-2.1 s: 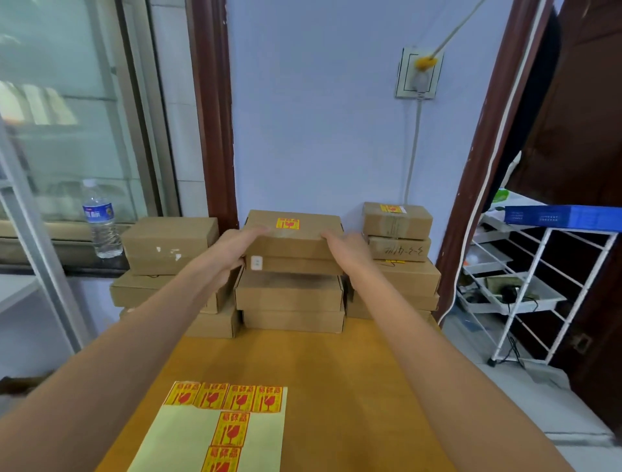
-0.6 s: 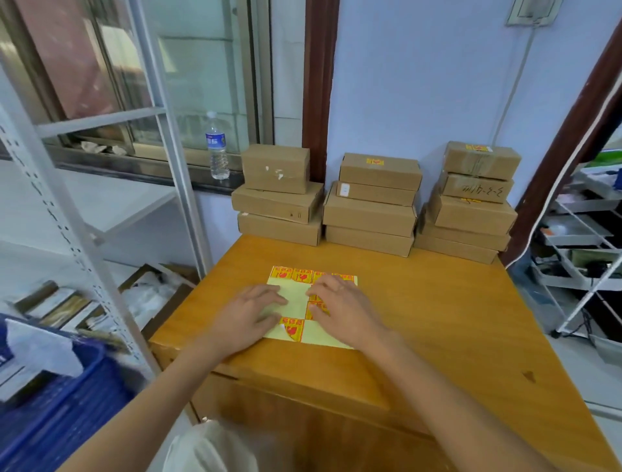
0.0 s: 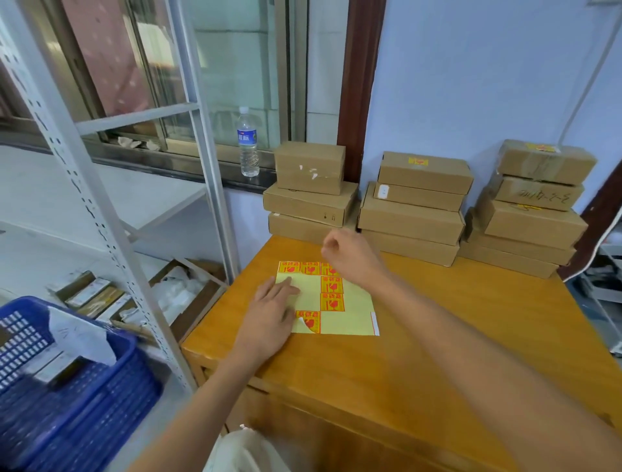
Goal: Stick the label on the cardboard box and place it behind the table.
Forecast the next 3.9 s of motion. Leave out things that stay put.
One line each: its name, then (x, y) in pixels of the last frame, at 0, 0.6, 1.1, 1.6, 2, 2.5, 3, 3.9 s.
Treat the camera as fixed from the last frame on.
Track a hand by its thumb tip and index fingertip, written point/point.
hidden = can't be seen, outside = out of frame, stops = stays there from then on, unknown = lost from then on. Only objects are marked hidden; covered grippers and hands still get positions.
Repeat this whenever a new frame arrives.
small cardboard box with white scuffs: (310, 166) (307, 164) (326, 164) (454, 327) (477, 334) stops
yellow and red fragile label: (308, 322) (308, 322) (308, 322) (308, 322) (308, 322) (322, 305) (396, 290) (441, 301)
left hand: (292, 306)/(299, 289) (300, 288)/(281, 262) (300, 289)/(279, 264) (309, 317)/(306, 298) (317, 320)/(308, 301) (303, 298)/(304, 296) (411, 306)/(405, 329) (458, 301)/(446, 312)
right hand: (322, 247)/(324, 248) (310, 187)/(315, 145) (338, 186)/(341, 141) (473, 369)/(467, 299) (315, 332)/(337, 324) (322, 306)/(326, 316) (412, 322)/(425, 323) (475, 302)/(483, 312)

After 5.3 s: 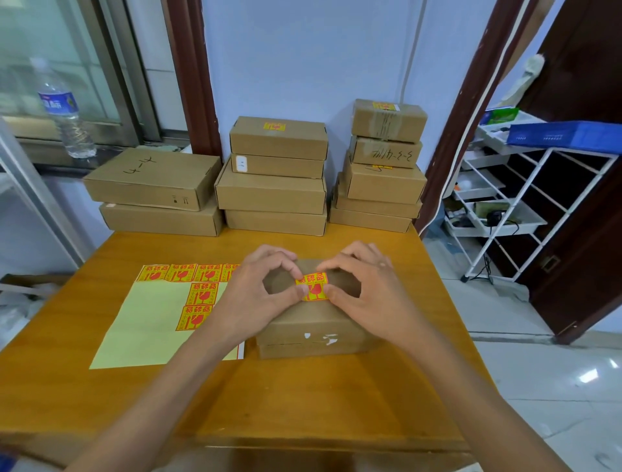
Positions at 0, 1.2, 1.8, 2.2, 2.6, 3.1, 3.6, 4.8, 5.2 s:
small cardboard box with white scuffs: (313, 311) (313, 311) (313, 311) (313, 311) (313, 311) (313, 311) (315, 313) (293, 234) (293, 234)
yellow and red fragile label: (312, 286) (311, 287) (311, 287) (312, 288) (312, 288) (311, 288) (314, 290) (291, 215) (291, 215)
left hand: (309, 287)/(303, 279) (305, 296)/(301, 281) (316, 297)/(308, 274) (302, 289)/(303, 280) (301, 277)/(300, 263) (310, 288)/(310, 271) (292, 339)/(264, 247) (178, 198)/(153, 163) (131, 194)/(74, 158)
right hand: (323, 286)/(316, 268) (323, 291)/(319, 277) (318, 290)/(315, 273) (328, 289)/(320, 276) (328, 278)/(318, 256) (326, 289)/(322, 277) (330, 355)/(359, 262) (198, 217)/(220, 160) (171, 208)/(203, 177)

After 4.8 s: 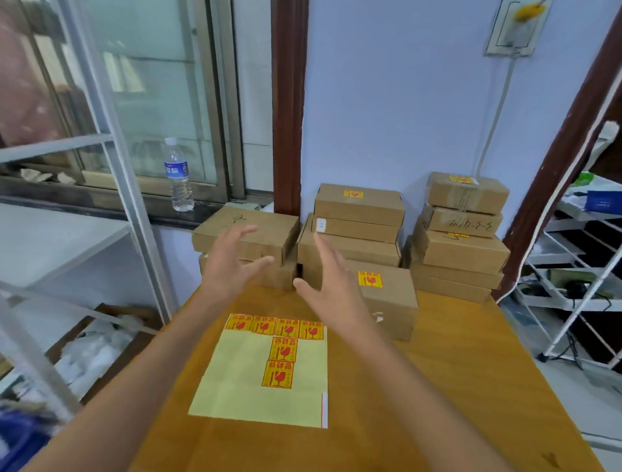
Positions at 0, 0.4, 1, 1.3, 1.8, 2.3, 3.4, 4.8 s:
flat cardboard box marked 4-4: (248, 234) (242, 234) (242, 240) (338, 317) (456, 441) stops
yellow and red fragile label: (263, 325) (263, 325) (263, 325) (263, 325) (263, 325) (263, 325) (262, 279) (449, 400)
left hand: (274, 259)/(257, 227) (229, 249)/(189, 217) (194, 273)/(178, 255) (270, 359)/(254, 332) outside (287, 400)/(274, 380) (264, 392)/(252, 367) (447, 410)/(432, 431)
right hand: (293, 278)/(317, 229) (261, 264)/(289, 237) (281, 267)/(302, 253) (410, 384)/(430, 369) outside (382, 417)/(392, 372) (269, 272)/(264, 281) (470, 399)/(476, 421)

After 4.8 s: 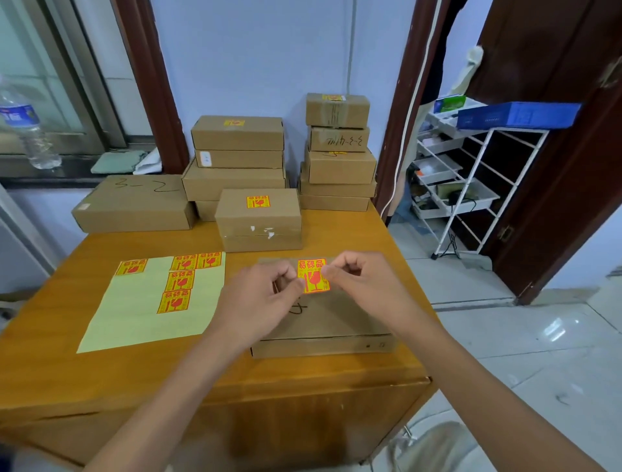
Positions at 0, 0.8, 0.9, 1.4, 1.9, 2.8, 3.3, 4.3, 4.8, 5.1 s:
yellow and red fragile label: (313, 275) (322, 288) (322, 289) (319, 293) (319, 294) (319, 294) (319, 294) (321, 295) (319, 296) (315, 301)
left hand: (303, 279)/(291, 296) (315, 283)/(301, 294) (314, 285)/(299, 296) (313, 288)/(297, 298) (312, 294)/(311, 278) (312, 300)/(307, 283) (317, 301)/(311, 276) (312, 302)/(312, 288) (307, 298)/(310, 285) (296, 279)/(290, 257)
right hand: (322, 267)/(327, 283) (324, 282)/(332, 293) (325, 281)/(336, 293) (325, 282)/(339, 291) (326, 296)/(323, 283) (333, 295)/(332, 292) (326, 292)/(323, 276) (330, 293)/(332, 289) (330, 296)/(331, 289) (360, 281)/(357, 270)

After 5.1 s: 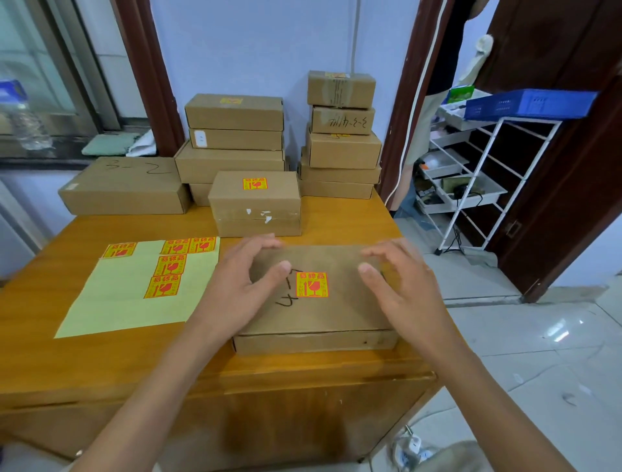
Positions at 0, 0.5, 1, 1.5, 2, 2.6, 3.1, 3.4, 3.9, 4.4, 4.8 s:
flat cardboard box marked 4-4: (316, 297) (292, 262) (282, 286) stops
flat cardboard box marked 3-2: (126, 185) (126, 185) (126, 185) (126, 185) (124, 182) (106, 155) (298, 243) (286, 237) stops
yellow and red fragile label: (312, 285) (289, 250) (284, 247) (284, 247) (284, 247) hidden hidden hidden hidden hidden hidden
yellow and red fragile label: (119, 250) (119, 250) (119, 250) (119, 250) (119, 250) (119, 250) (119, 250) (119, 250) (119, 250) (119, 250) (110, 265)
left hand: (292, 260)/(286, 237) (263, 301)/(239, 235) (219, 267)/(195, 203) (124, 211)/(99, 176) (85, 202)/(65, 194) outside (228, 282)/(220, 264) (216, 271)/(209, 257) (196, 275)/(181, 256) (129, 334)/(125, 316) (101, 321)/(99, 305)
right hand: (362, 263)/(359, 253) (321, 295)/(355, 235) (270, 261)/(300, 184) (145, 196)/(163, 174) (158, 192)/(171, 192) (181, 176)/(201, 163) (348, 276)/(382, 253) (335, 272)/(364, 248) (327, 279)/(351, 260) (142, 322)/(144, 319) (84, 274)/(100, 264)

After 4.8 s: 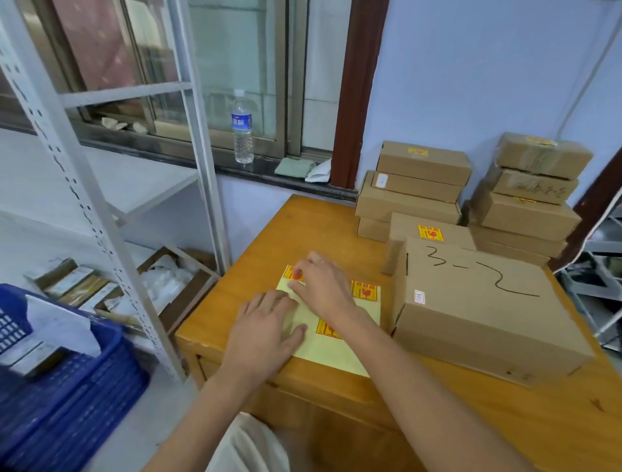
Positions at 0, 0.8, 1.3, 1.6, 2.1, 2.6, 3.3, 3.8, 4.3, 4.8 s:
yellow and red fragile label: (293, 272) (350, 259) (460, 281) (480, 263) (460, 279) (458, 283) (459, 283) (461, 286) stops
left hand: (303, 325)/(295, 308) (322, 279)/(331, 294) (468, 281)/(475, 304) (470, 262)/(475, 272) (461, 269)/(476, 265) (471, 280)/(478, 258) (470, 281)/(475, 266) (470, 282)/(473, 270) (469, 289)/(471, 276) (468, 289)/(469, 281)
right hand: (288, 279)/(296, 273) (354, 266)/(358, 271) (486, 275)/(488, 280) (504, 262)/(508, 279) (477, 276)/(484, 287) (477, 279)/(486, 284) (481, 275)/(488, 284) (492, 290)/(491, 281) (488, 287)/(491, 280) (489, 292)/(491, 283)

